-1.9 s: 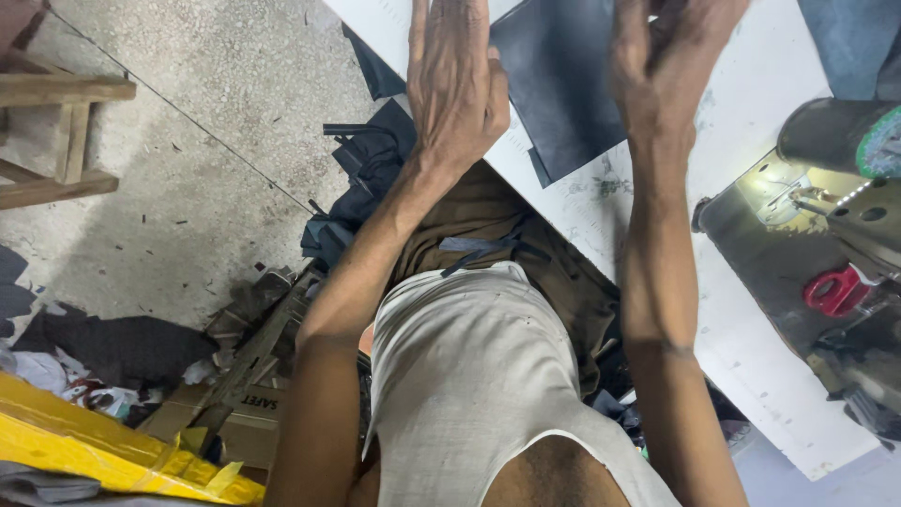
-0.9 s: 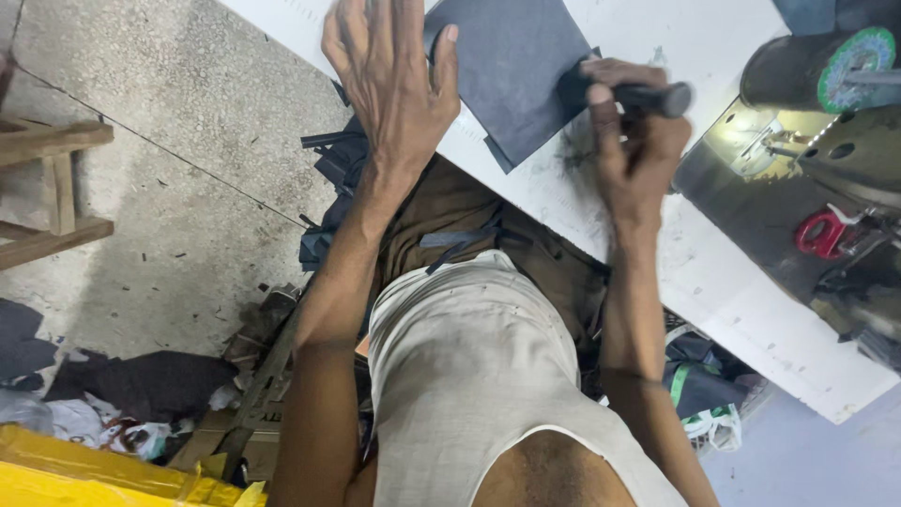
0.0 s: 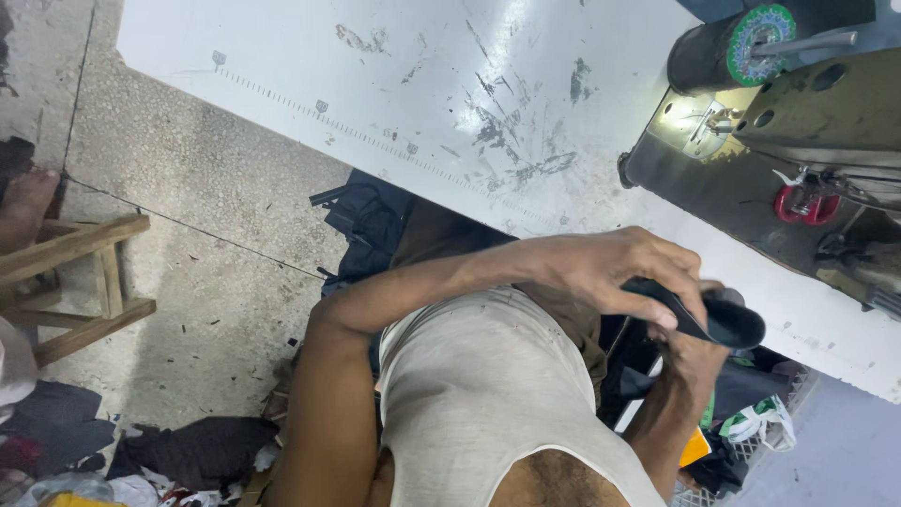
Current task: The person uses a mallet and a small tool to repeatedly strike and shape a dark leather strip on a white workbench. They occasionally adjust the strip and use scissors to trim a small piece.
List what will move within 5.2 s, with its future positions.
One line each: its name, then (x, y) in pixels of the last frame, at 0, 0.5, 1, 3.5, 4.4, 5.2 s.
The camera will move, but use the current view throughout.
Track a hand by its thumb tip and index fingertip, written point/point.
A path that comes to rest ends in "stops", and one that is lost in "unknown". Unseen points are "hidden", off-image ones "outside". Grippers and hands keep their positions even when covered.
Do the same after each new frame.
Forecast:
dark metal pestle-shaped mallet: (715, 301) (732, 450) (717, 336) (614, 274) (610, 257) (625, 247)
long blue seamed leather strip: hidden hidden hidden (498, 152) (510, 153) (531, 160)
right hand: (659, 301)/(691, 273) (709, 416)/(717, 430) (697, 315)/(710, 301) (581, 273)/(608, 259) (587, 254)/(603, 256) (614, 253)/(620, 254)

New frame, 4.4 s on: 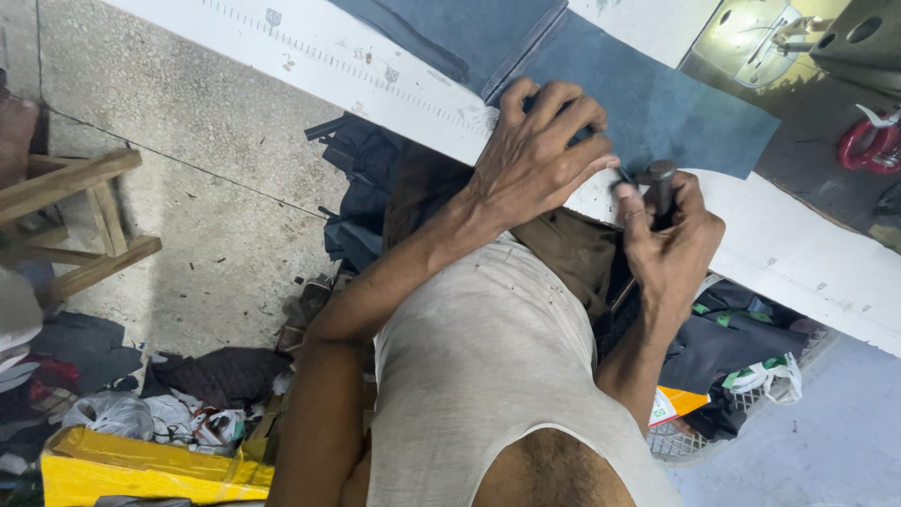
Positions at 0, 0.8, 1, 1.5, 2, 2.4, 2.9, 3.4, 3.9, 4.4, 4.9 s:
dark metal pestle-shaped mallet: (659, 193) (681, 181) (756, 262) (735, 225) (634, 168) (658, 204) (706, 142) (768, 200) (736, 246) (729, 239) (722, 241)
long blue seamed leather strip: (542, 59) (569, 68) (567, 71) (573, 77) (573, 79) (574, 73) (560, 79) (546, 88) (539, 84) (543, 85) (558, 85)
left hand: (613, 167)/(603, 149) (591, 153)/(597, 152) (592, 156)/(597, 154) (565, 132)/(556, 127) (550, 126)/(540, 118) (535, 109)/(522, 102) (548, 145)/(539, 132) (608, 176)/(597, 162) (604, 169)/(591, 157) (598, 161)/(584, 153) (571, 145)/(557, 138)
right hand: (631, 188)/(650, 191) (666, 189)/(673, 190) (736, 246)/(738, 232) (706, 203)/(714, 190) (612, 146)/(622, 145) (616, 172)/(630, 169) (702, 134)/(687, 141) (769, 199)/(753, 211) (679, 198)/(686, 194) (681, 225)/(691, 217) (702, 222)/(706, 214)

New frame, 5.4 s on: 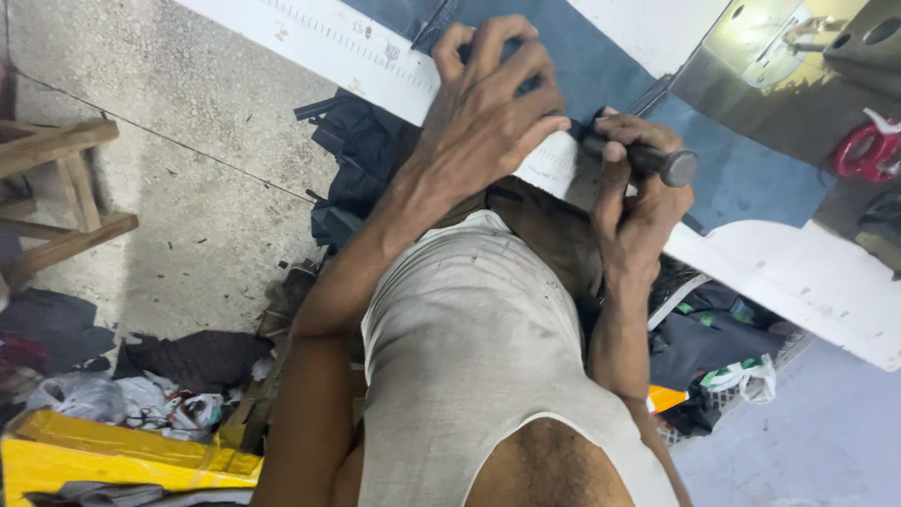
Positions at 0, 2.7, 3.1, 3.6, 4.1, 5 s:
dark metal pestle-shaped mallet: (636, 152) (567, 26) (732, 145) (601, 134) (588, 131) (570, 113)
long blue seamed leather strip: (577, 70) hidden (567, 76) (563, 79) (551, 72) (531, 62)
right hand: (622, 145)/(626, 141) (540, 37)/(537, 34) (729, 132)/(712, 139) (587, 142)/(594, 139) (566, 130)/(576, 125) (555, 117)/(562, 108)

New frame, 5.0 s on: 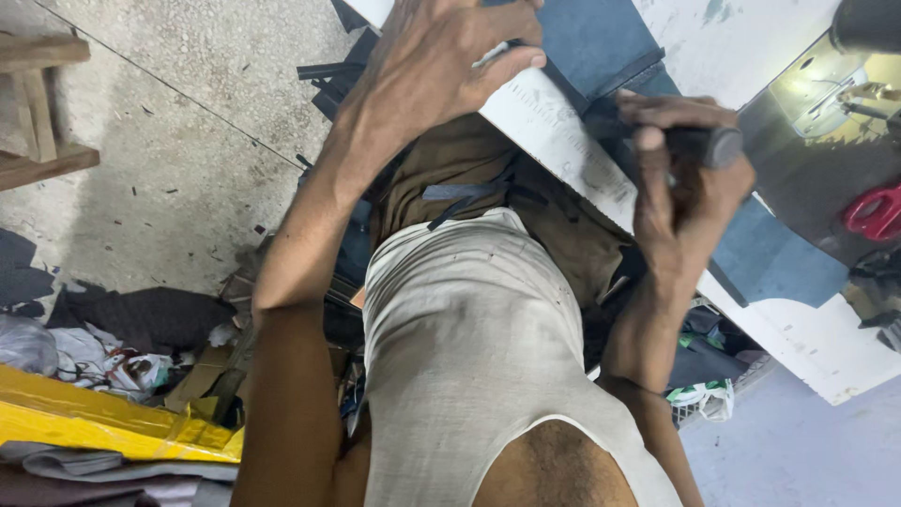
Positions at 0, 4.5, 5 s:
dark metal pestle-shaped mallet: (664, 137) outside outside
right hand: (650, 137)/(655, 129) outside (475, 18)/(488, 2)

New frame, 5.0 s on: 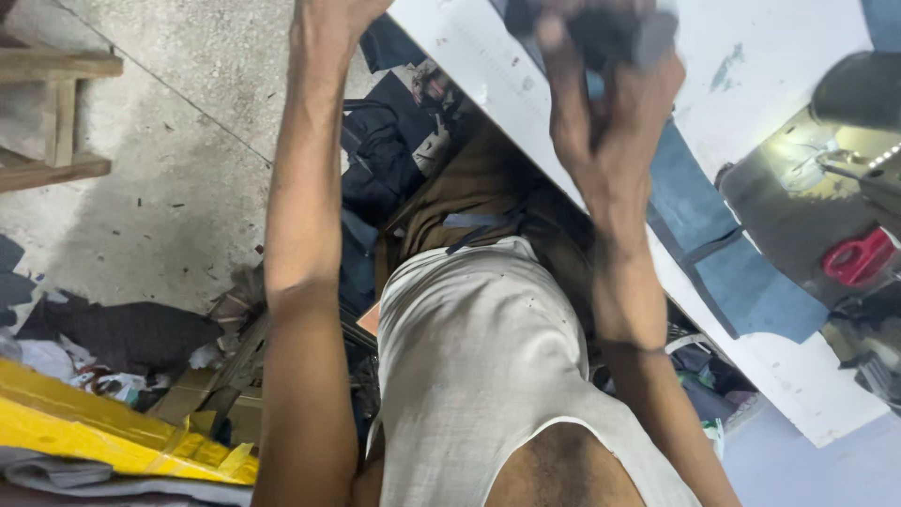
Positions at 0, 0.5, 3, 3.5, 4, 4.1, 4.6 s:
dark metal pestle-shaped mallet: (591, 28) (713, 262) (847, 269) (788, 307) (683, 293) (685, 291) (681, 279)
long blue seamed leather strip: hidden (653, 163) (562, 92) (583, 97) (583, 105) (582, 106) (572, 109)
right hand: (545, 62)/(558, 50) (683, 213)/(687, 212) (692, 251)/(756, 229) (775, 283)/(768, 282) (658, 274)/(667, 282) (660, 272)/(665, 284) (653, 267)/(660, 280)

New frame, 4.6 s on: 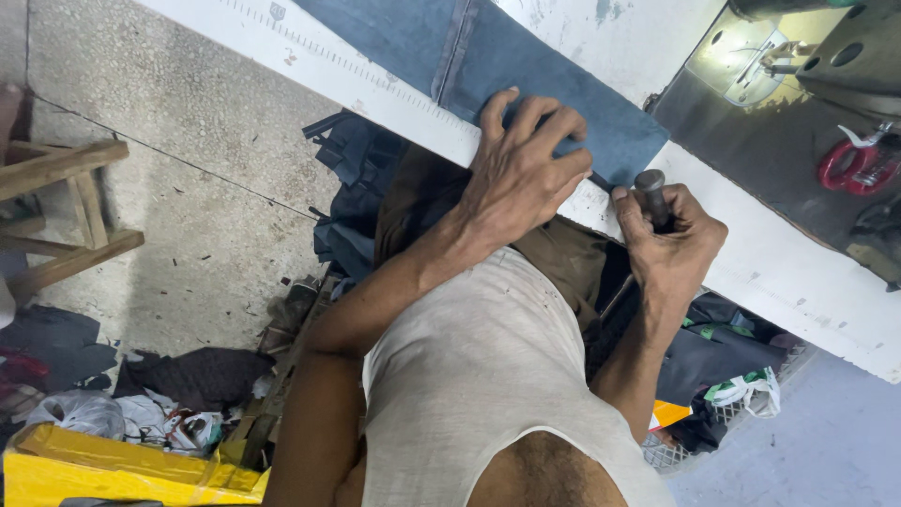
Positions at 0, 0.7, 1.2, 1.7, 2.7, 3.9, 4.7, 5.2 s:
dark metal pestle-shaped mallet: (650, 200) (658, 197) (637, 191) (648, 215) (749, 280) (631, 185) (620, 176) (593, 163)
long blue seamed leather strip: (465, 59) (467, 54) (495, 71) (518, 86) (589, 115) (584, 110) (578, 103) (573, 103)
left hand: (586, 176)/(580, 170) (571, 165)/(577, 162) (540, 148)/(529, 140) (541, 142)/(534, 136) (601, 173)/(583, 167) (565, 129)/(548, 120) (547, 132)/(535, 125) (541, 130)/(531, 120)
right hand: (624, 195)/(637, 207) (662, 202)/(671, 201) (633, 190)/(639, 189) (615, 186)/(619, 179) (706, 244)/(711, 238) (639, 192)/(649, 189) (611, 171)/(617, 168) (587, 156)/(598, 152)

